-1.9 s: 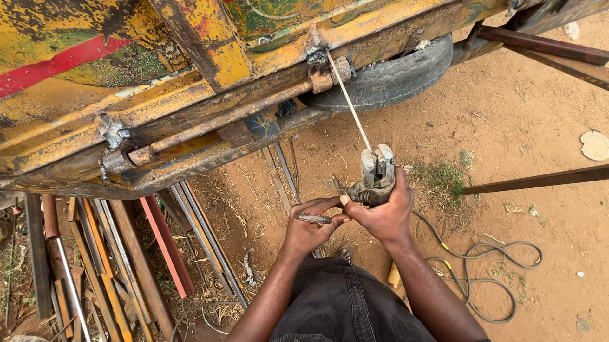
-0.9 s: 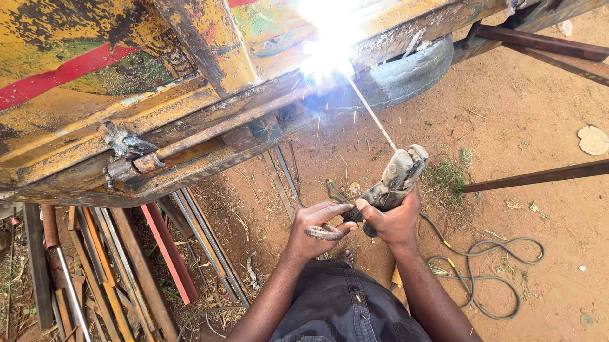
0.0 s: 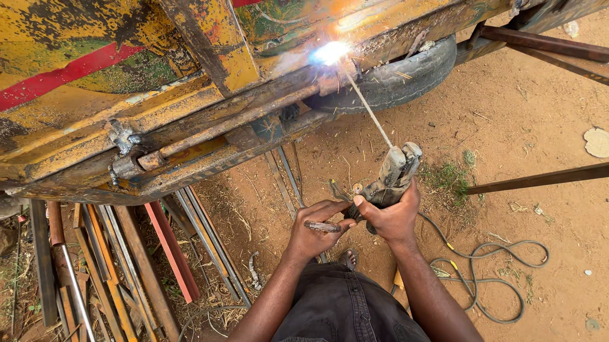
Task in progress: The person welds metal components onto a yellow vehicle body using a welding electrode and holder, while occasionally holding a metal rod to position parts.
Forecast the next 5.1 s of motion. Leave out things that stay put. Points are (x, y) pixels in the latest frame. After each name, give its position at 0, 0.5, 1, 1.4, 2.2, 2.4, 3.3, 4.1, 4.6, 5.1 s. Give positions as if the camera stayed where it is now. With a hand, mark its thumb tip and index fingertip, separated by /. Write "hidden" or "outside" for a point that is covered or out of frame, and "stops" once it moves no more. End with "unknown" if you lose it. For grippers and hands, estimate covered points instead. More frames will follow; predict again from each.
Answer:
welding electrode holder with electrode: (395, 175) (394, 173) (393, 172) (392, 170) (393, 169) (393, 169) (395, 164) (393, 159) stops
right hand: (358, 195)/(385, 175) (357, 195)/(384, 171) (357, 194)/(385, 170) (357, 194)/(384, 168) (356, 193)/(384, 168) (357, 192)/(384, 168) (360, 189)/(387, 164) (358, 184)/(386, 155) stops

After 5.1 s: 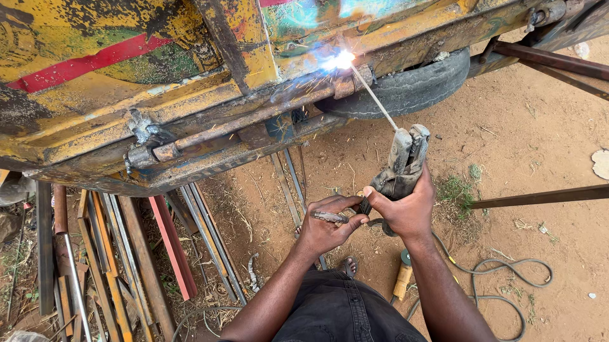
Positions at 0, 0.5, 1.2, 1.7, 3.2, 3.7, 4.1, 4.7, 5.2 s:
welding electrode holder with electrode: (404, 164) (405, 164) (404, 162) (402, 160) (403, 160) (401, 158) (399, 160) (400, 160) (393, 158)
metal rod with ring end: (330, 217) (330, 216) (328, 215) (328, 214) (328, 212) (328, 212) (327, 212) (327, 212) (326, 199)

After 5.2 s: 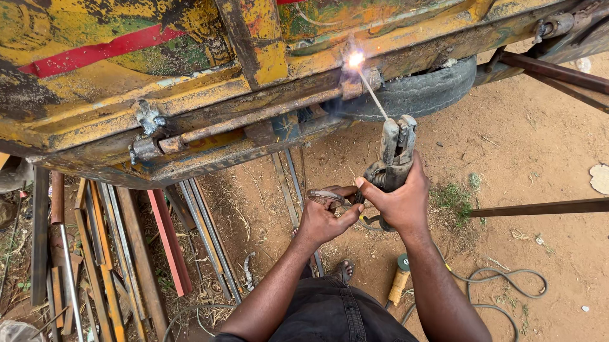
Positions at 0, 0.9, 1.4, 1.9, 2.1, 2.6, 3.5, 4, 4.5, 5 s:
welding electrode holder with electrode: (395, 159) (375, 172) (371, 171) (371, 169) (369, 169) (368, 168) (365, 164) (365, 163) (365, 163) (365, 157)
metal rod with ring end: (326, 197) (306, 192) (304, 191) (305, 188) (305, 188) (304, 185) (304, 182) (304, 180) stops
left hand: (361, 209)/(356, 190) (332, 195)/(336, 188) (327, 195)/(328, 182) (327, 194)/(328, 183) (327, 195)/(328, 184) (326, 195)/(328, 182) (326, 194)/(328, 183) (327, 194)/(329, 185) (326, 195)/(328, 186) (328, 194)/(332, 182)
right hand: (361, 180)/(391, 154) (359, 191)/(378, 168) (352, 189)/(367, 176) (352, 186)/(365, 175) (350, 186)/(363, 175) (350, 184)/(365, 173) (348, 181)/(361, 171) (346, 181)/(358, 171) (347, 180)/(361, 171) (347, 176)/(361, 165)

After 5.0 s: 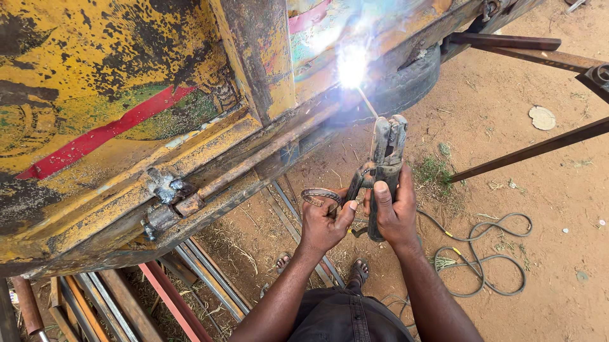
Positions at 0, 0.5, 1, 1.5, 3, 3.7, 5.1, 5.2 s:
welding electrode holder with electrode: (386, 160) (385, 158) (386, 159) (375, 161) (382, 176) (374, 170) stops
metal rod with ring end: (321, 195) (320, 194) (321, 195) (347, 203) (327, 204) (320, 197) stops
left hand: (352, 204)/(349, 191) (353, 202)/(350, 189) (352, 202)/(351, 191) (356, 211)/(360, 201) (352, 217)/(345, 203) (346, 207)/(340, 196) (345, 206)/(335, 203) (344, 206)/(337, 196)
right hand: (379, 183)/(381, 168) (378, 180)/(379, 167) (379, 181)/(380, 167) (369, 189)/(382, 174) (373, 198)/(377, 185) (365, 192)/(370, 182) (364, 189)/(368, 177) (365, 189)/(368, 176)

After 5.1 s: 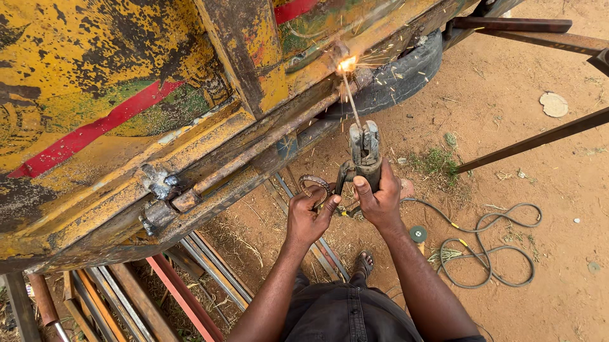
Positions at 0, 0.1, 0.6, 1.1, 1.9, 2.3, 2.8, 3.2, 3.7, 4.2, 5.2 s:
welding electrode holder with electrode: (366, 157) (366, 157) (364, 156) (366, 156) (380, 170) (386, 195) (403, 203) (406, 187) (392, 156) (383, 150) (382, 147)
metal rod with ring end: (315, 186) (315, 186) (314, 185) (315, 185) (320, 195) (330, 209) (304, 231) (293, 206) (287, 210) (266, 262) (275, 241)
left hand: (340, 197)/(331, 195) (339, 198)/(332, 188) (339, 197)/(332, 187) (340, 197)/(330, 202) (346, 207)/(340, 196) (349, 226)/(344, 218) (302, 240)/(301, 244) (299, 218)/(294, 222) (287, 220)/(287, 228) (272, 261)/(268, 277) (279, 245)/(270, 243)
right hand: (357, 180)/(363, 168) (357, 180)/(363, 167) (355, 178)/(361, 166) (356, 179)/(363, 168) (364, 191)/(374, 173) (354, 220)/(378, 193) (372, 227)/(390, 206) (372, 210)/(394, 184) (359, 178)/(382, 157) (353, 172)/(374, 155) (352, 171)/(373, 153)

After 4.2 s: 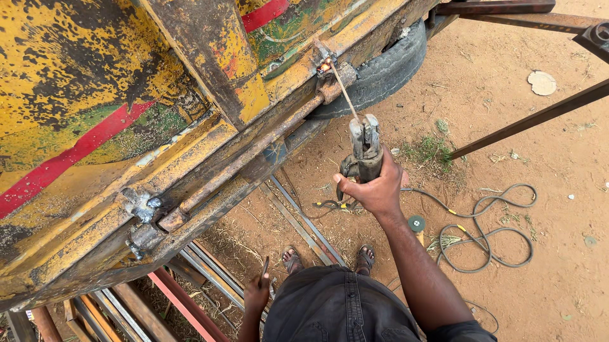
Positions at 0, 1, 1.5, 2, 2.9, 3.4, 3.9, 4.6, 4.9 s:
welding electrode holder with electrode: (367, 151) (366, 147) (364, 147) (365, 147) (361, 143) stops
metal rod with ring end: (265, 269) (272, 247) (269, 255) (282, 226) (217, 170) (251, 60) (254, 23) stops
left hand: (270, 268)/(267, 284) (276, 251)/(267, 249) (275, 263)/(278, 270) (287, 237)/(292, 245) (225, 165)/(235, 152) (243, 40)/(266, 57) (239, 4)/(264, 26) (239, 4)/(259, 22) outside/(256, 18)
right hand: (339, 176)/(359, 156) (338, 174)/(357, 155) (337, 174)/(355, 153) (339, 175)/(358, 154) (335, 171)/(355, 147) stops

